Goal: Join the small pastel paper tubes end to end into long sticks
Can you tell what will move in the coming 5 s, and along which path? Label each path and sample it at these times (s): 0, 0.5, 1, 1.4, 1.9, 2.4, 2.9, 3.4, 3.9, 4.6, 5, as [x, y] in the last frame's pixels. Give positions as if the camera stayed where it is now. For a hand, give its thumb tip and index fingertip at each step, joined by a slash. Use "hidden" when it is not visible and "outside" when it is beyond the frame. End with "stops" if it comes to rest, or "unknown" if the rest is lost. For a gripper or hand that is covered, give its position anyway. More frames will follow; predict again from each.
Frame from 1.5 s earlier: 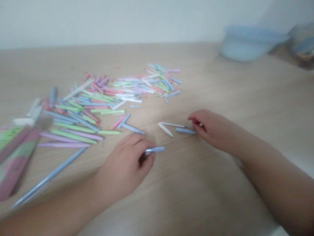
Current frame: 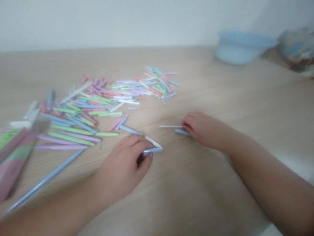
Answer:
light blue tube (pen barrel): [153, 151] [150, 147] [151, 148] [152, 149] [150, 151] [151, 153] [152, 155] [150, 154] hidden hidden [145, 155]
thin white stick (pen refill): [172, 127] [171, 146] [174, 144] [172, 148] [167, 150] [165, 153] [165, 155] stops
left hand: [149, 154]/[154, 153] [149, 149]/[153, 149] [149, 149]/[153, 149] [150, 151]/[156, 150] [151, 153]/[153, 153] [152, 155]/[158, 153] [153, 157]/[157, 156] [152, 155]/[156, 154] [153, 156]/[154, 160] stops
right hand: [183, 126]/[186, 130] [188, 142]/[191, 147] [190, 142]/[193, 146] [187, 148]/[187, 152] [182, 150]/[182, 154] [181, 153]/[181, 156] [181, 156]/[177, 160] [179, 155]/[175, 159] [173, 157]/[173, 162] [183, 135]/[183, 130] [185, 137]/[188, 140]

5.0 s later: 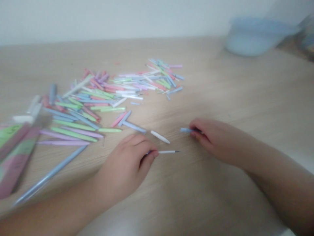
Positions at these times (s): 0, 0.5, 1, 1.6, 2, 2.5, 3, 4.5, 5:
light blue tube (pen barrel): [149, 153] [146, 150] [145, 151] [149, 152] [151, 153] [151, 155] [151, 155] [155, 156] [153, 159]
light blue tapered tube: [189, 130] [194, 140] [187, 143] [171, 150] [173, 148] [171, 152] [169, 153] [172, 156] [172, 158]
left hand: [156, 151]/[156, 157] [155, 148]/[154, 154] [155, 148]/[155, 154] [157, 152]/[159, 152] [158, 155]/[159, 156] [158, 156]/[161, 157] [158, 157]/[160, 158] [159, 158]/[163, 160] [158, 160]/[161, 163]
right hand: [192, 135]/[194, 138] [197, 143]/[194, 142] [190, 146]/[187, 145] [176, 154]/[171, 154] [177, 151]/[174, 152] [176, 156]/[172, 160] [175, 156]/[172, 162] [168, 162]/[163, 162] [165, 163]/[163, 160]

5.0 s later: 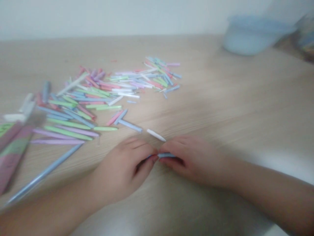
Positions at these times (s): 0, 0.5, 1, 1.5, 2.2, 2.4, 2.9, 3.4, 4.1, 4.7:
light blue tube (pen barrel): [149, 157] [149, 156] [148, 154] [149, 153] [150, 150] hidden hidden hidden hidden [148, 145]
light blue tapered tube: [167, 155] [174, 153] [182, 149] [198, 141] [171, 155] [170, 155] [164, 154] [161, 156] [158, 155] [183, 126]
thin white stick (pen refill): hidden [160, 153] [163, 151] [162, 146] [157, 148] [162, 146] stops
left hand: [154, 158]/[157, 161] [153, 157]/[154, 162] [153, 154]/[151, 160] [151, 151]/[148, 157] [153, 156]/[156, 144] [154, 166]/[162, 151] [153, 159]/[160, 155] [153, 159]/[161, 159] [156, 159]/[163, 153] [150, 153]/[152, 137]
right hand: [161, 161]/[159, 158] [168, 159]/[170, 160] [176, 156]/[176, 155] [190, 147]/[191, 145] [171, 161]/[161, 158] [171, 162]/[163, 156] [175, 162]/[173, 160] [172, 159]/[169, 164] [168, 161]/[163, 158] [188, 131]/[181, 128]

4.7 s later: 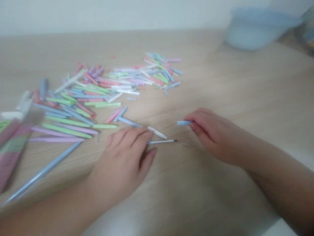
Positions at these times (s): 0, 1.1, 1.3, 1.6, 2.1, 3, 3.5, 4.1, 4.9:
light blue tube (pen barrel): [149, 143] [138, 145] [136, 146] hidden hidden hidden hidden hidden hidden
light blue tapered tube: [185, 123] [185, 133] [185, 134] [185, 134] [185, 138] [187, 141] [187, 142] [183, 145] [185, 142]
thin white stick (pen refill): [164, 142] [169, 145] [164, 145] [167, 146] stops
left hand: [152, 150]/[153, 135] [158, 167]/[167, 153] [176, 219]/[185, 211] [158, 157]/[163, 144] [152, 147]/[150, 151] [152, 149]/[151, 153] stops
right hand: [190, 128]/[183, 125] [186, 138]/[190, 140] [186, 138]/[189, 139] [186, 137]/[190, 141] [187, 141]/[188, 145] [189, 144]/[190, 149] [191, 145]/[190, 150] [186, 149]/[183, 152] [185, 147]/[182, 147]

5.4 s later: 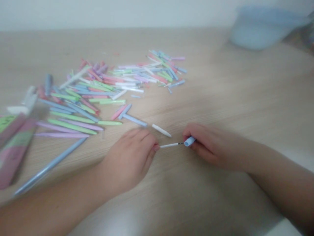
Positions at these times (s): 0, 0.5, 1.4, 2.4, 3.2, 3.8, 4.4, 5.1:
light blue tube (pen barrel): hidden hidden hidden hidden [140, 143] [147, 147] [153, 143] [153, 144]
light blue tapered tube: [189, 141] [184, 145] [194, 141] [193, 148] [193, 133] [187, 142] [186, 142] [192, 138]
thin white stick (pen refill): [170, 145] [168, 146] [169, 145] [169, 147] [166, 139] [166, 144] [167, 141] [173, 139]
left hand: [157, 146]/[153, 151] [157, 146]/[153, 152] [156, 147]/[152, 153] [157, 148]/[153, 153] [133, 123]/[126, 128] [144, 147]/[151, 138] [154, 145]/[151, 146] [150, 146]/[160, 135]
right hand: [191, 145]/[187, 146] [186, 148]/[183, 148] [187, 149]/[185, 147] [185, 150]/[182, 151] [185, 138]/[185, 140] [184, 145]/[180, 146] [185, 144]/[181, 145] [191, 140]/[188, 142]

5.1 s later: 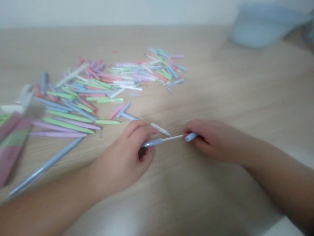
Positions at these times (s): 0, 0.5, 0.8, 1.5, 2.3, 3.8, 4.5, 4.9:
light blue tube (pen barrel): [152, 143] [159, 137] [155, 138] [154, 138] [150, 137] [145, 167] [143, 175] [140, 168]
light blue tapered tube: [191, 136] [202, 124] [209, 114] [203, 109] [199, 114] [204, 125] [207, 118] [204, 121]
thin white stick (pen refill): [172, 138] [180, 132] [186, 121] [179, 109] [176, 114] [170, 131] [171, 120] [169, 123]
left hand: [149, 145]/[158, 134] [151, 141]/[158, 141] [150, 140]/[154, 135] [153, 142]/[154, 136] [152, 142]/[153, 132] [148, 161]/[157, 166] [148, 166]/[159, 173] [150, 161]/[156, 165]
right hand: [190, 139]/[187, 141] [197, 129]/[202, 135] [201, 121]/[211, 128] [193, 112]/[200, 122] [190, 117]/[198, 124] [189, 134]/[194, 143] [193, 123]/[195, 133] [191, 126]/[191, 135]

